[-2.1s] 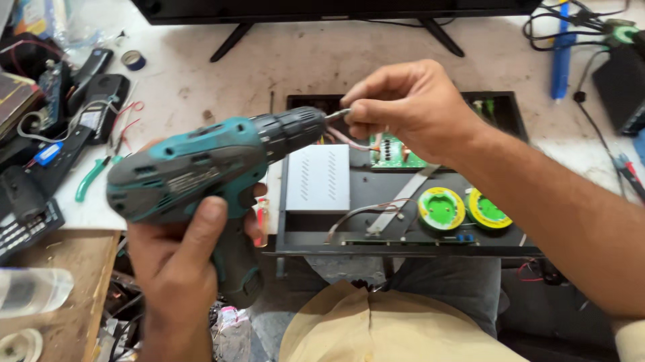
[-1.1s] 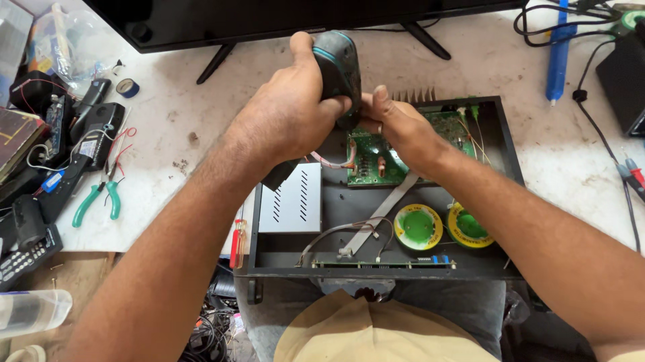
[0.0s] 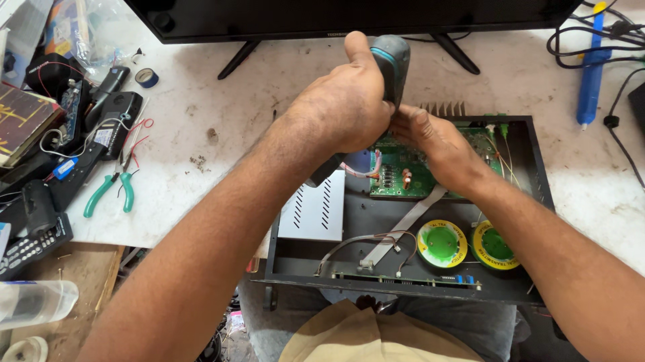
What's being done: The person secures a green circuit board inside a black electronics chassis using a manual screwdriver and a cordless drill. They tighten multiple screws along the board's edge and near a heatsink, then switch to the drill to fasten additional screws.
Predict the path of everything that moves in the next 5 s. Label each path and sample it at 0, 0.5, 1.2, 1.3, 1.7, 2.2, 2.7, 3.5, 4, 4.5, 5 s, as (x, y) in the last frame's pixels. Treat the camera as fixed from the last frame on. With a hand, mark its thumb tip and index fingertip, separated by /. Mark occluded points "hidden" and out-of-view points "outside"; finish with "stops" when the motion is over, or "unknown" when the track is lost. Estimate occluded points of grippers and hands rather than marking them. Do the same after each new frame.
teal cordless drill: (389, 72) (392, 73) (212, 89) (100, 138) (22, 321) (71, 297) (229, 285) (374, 167) (380, 159) (386, 145) (385, 145)
left hand: (379, 106)/(344, 44) (377, 104)/(348, 43) (240, 117)/(188, 58) (147, 168)/(60, 129) (57, 325)/outside (96, 316)/(42, 258) (262, 334)/(181, 235) (372, 209)/(338, 146) (378, 197)/(342, 145) (374, 188)/(345, 124) (374, 186)/(347, 123)
right hand: (420, 113)/(385, 104) (422, 116)/(387, 104) (353, 159)/(345, 136) (304, 180)/(297, 163) (191, 174)/(195, 168) (238, 182)/(228, 163) (446, 180)/(431, 177) (436, 188)/(370, 177) (435, 189)/(372, 176) (441, 180)/(372, 164) (439, 181)/(375, 161)

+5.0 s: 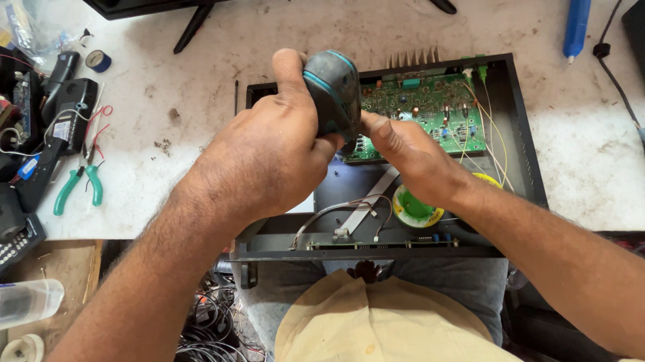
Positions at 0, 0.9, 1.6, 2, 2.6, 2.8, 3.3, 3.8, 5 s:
teal cordless drill: (332, 93) outside (21, 310) (74, 283) (308, 159) (338, 89) (395, 23) (395, 25) (406, 8)
left hand: (325, 140)/(288, 72) (19, 311)/outside (48, 314)/(19, 296) (99, 299)/(67, 253) (334, 204)/(271, 117) (374, 138)/(302, 31) (392, 64)/outside (395, 64)/outside (398, 53)/outside
right hand: (381, 122)/(327, 113) (192, 163)/(185, 150) (144, 150)/(151, 145) (234, 150)/(231, 136) (514, 62)/(496, 71) (483, 72)/(471, 61) (462, 43)/(396, 48) (466, 38)/(394, 47) (458, 55)/(403, 39)

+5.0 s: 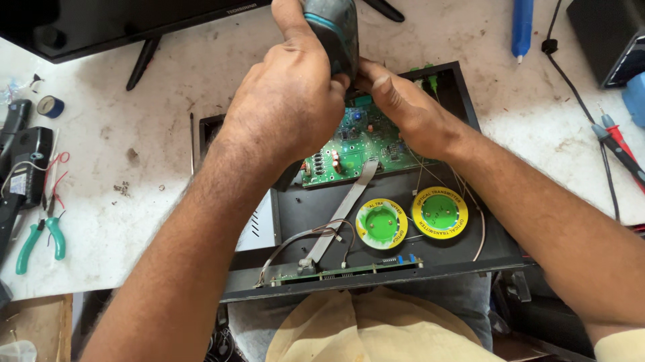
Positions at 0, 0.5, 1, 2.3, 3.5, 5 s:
teal cordless drill: (333, 35) (336, 56) outside (158, 335) (246, 282) (360, 52)
left hand: (334, 81)/(282, 13) (339, 100)/(290, 39) outside outside/(115, 316) (273, 287)/(185, 236) (365, 91)/(329, 10)
right hand: (385, 86)/(341, 63) (398, 98)/(336, 81) (241, 161)/(232, 139) (301, 238)/(293, 233) (521, 196)/(451, 150) (422, 139)/(423, 80)

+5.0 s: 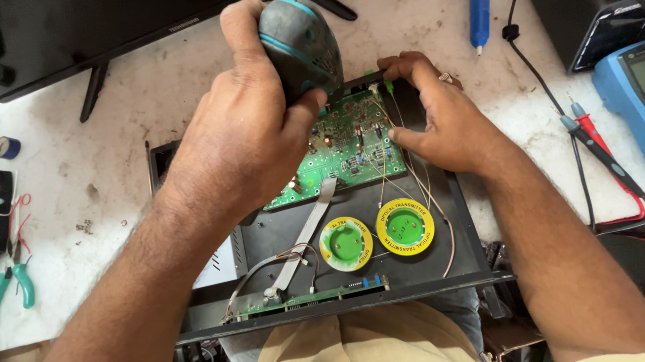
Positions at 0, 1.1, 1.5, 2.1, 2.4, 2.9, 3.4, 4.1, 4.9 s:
teal cordless drill: (300, 52) (305, 29) (316, 31) outside outside outside outside outside (253, 127)
left hand: (313, 95)/(256, 8) (312, 78)/outside (314, 83)/outside (28, 256)/outside outside outside outside outside (259, 178)/(199, 110)
right hand: (395, 136)/(388, 71) (396, 140)/(384, 88) (398, 141)/(383, 89) (342, 124)/(338, 63) (123, 228)/(110, 217) (43, 251)/(42, 251) (55, 268)/(46, 257) (322, 186)/(299, 162) (314, 184)/(268, 131)

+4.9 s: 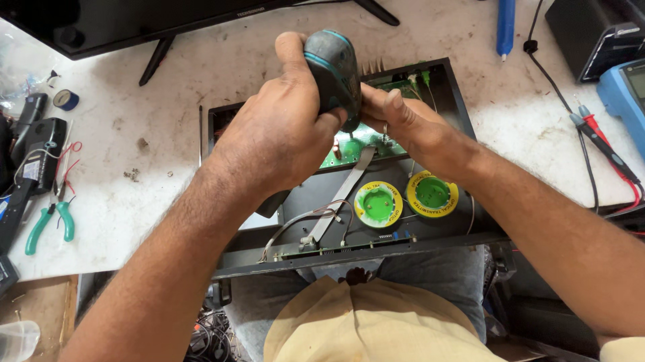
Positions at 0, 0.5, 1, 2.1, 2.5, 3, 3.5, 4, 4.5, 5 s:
teal cordless drill: (333, 72) (341, 58) (337, 54) outside outside outside outside outside (122, 360) (217, 209)
left hand: (329, 116)/(291, 54) (328, 104)/(293, 37) (325, 103)/(287, 29) (32, 280)/outside outside outside (60, 361)/(13, 348) outside outside/(95, 338) (268, 267)/(236, 219)
right hand: (398, 95)/(337, 84) (404, 89)/(361, 66) (412, 76)/(359, 67) (205, 166)/(198, 149) (131, 171)/(124, 162) (120, 173)/(119, 168) (122, 158)/(124, 152) (155, 215)/(163, 212) (296, 176)/(278, 175) (410, 136)/(379, 130)

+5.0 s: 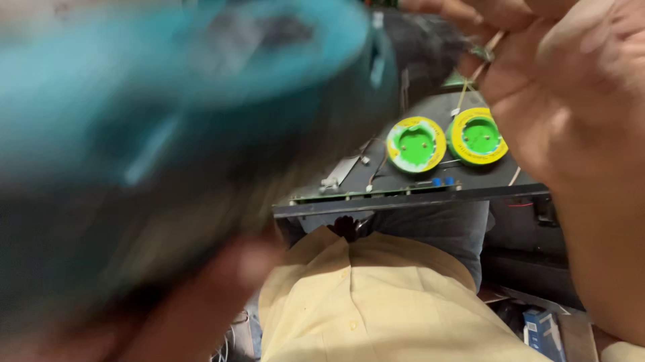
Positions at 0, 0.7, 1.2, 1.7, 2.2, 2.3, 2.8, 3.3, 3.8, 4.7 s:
teal cordless drill: (181, 131) outside outside outside outside outside outside outside outside (293, 208)
left hand: (273, 236)/(219, 152) (405, 43)/outside (417, 36)/(381, 1) (401, 35)/outside (383, 41)/outside (386, 40)/outside (89, 65)/outside outside outside (229, 169)/(295, 177)
right hand: (540, 26)/(449, 30) (565, 29)/(406, 13) (575, 11)/outside (541, 15)/outside (446, 62)/(429, 42) (446, 65)/(430, 44) (363, 70)/(351, 46) (94, 73)/(83, 67) (27, 50)/(26, 46) (480, 152)/(463, 147)

